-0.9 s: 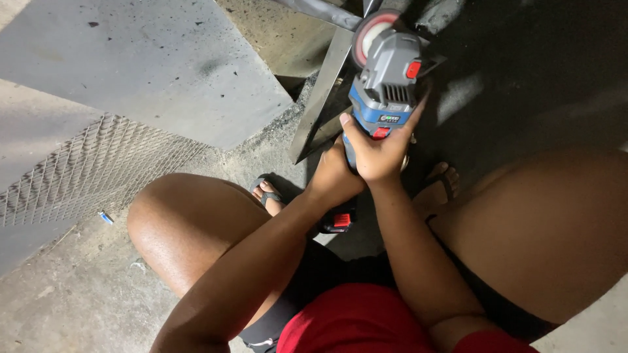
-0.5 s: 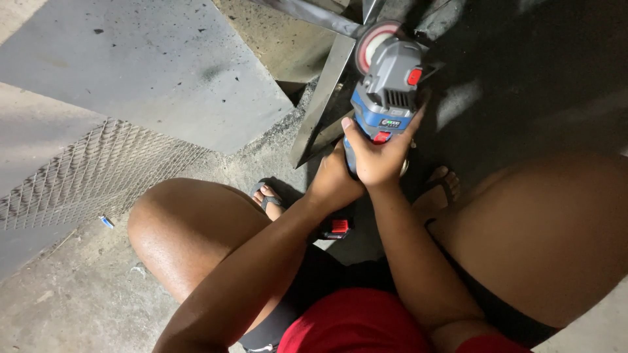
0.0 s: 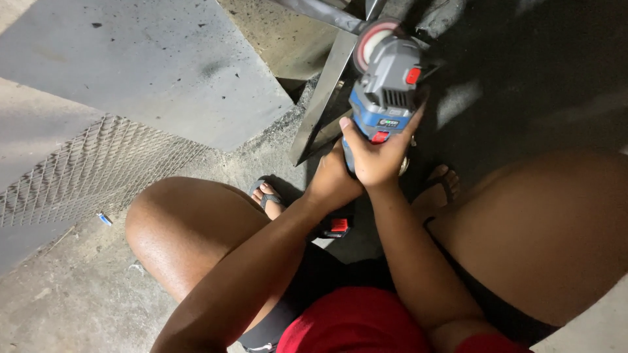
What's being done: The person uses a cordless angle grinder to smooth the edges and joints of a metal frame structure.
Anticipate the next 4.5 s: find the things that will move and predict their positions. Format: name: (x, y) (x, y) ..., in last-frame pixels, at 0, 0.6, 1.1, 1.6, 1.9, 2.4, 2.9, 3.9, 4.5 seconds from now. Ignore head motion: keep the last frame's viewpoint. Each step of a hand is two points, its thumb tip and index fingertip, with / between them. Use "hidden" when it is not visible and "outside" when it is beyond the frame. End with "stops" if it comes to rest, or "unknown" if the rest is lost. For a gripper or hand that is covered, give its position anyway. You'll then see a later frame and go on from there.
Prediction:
blue and grey cordless angle grinder: (380, 114) (368, 119) (368, 119) (373, 116) (380, 112) (374, 113) (374, 111) (383, 107) (388, 108)
right hand: (338, 121)/(408, 92) (330, 126)/(409, 94) (330, 126)/(408, 96) (335, 124)/(412, 96) (339, 119)/(413, 95) (336, 121)/(410, 89) (333, 122)/(406, 84) (338, 114)/(417, 80) (346, 111)/(426, 87)

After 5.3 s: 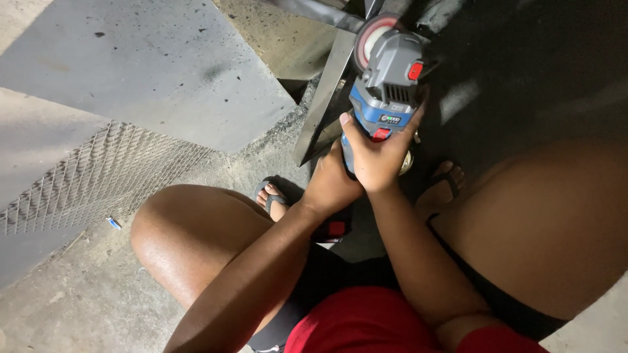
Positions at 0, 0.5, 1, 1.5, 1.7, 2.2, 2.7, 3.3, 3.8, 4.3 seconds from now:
blue and grey cordless angle grinder: (380, 109) (382, 110) (388, 115) (386, 113) (384, 111) (395, 110) (393, 108) (386, 111) (386, 113) (383, 115)
left hand: (360, 184)/(346, 149) (359, 184)/(346, 149) (360, 177)/(345, 149) (360, 177)/(345, 149) (364, 176)/(349, 149) stops
right hand: (338, 117)/(412, 91) (342, 113)/(412, 90) (350, 114)/(406, 104) (346, 114)/(412, 100) (343, 116)/(414, 97) (358, 111)/(417, 98) (354, 114)/(416, 92) (347, 121)/(400, 102) (350, 121)/(408, 101) (346, 121)/(411, 101)

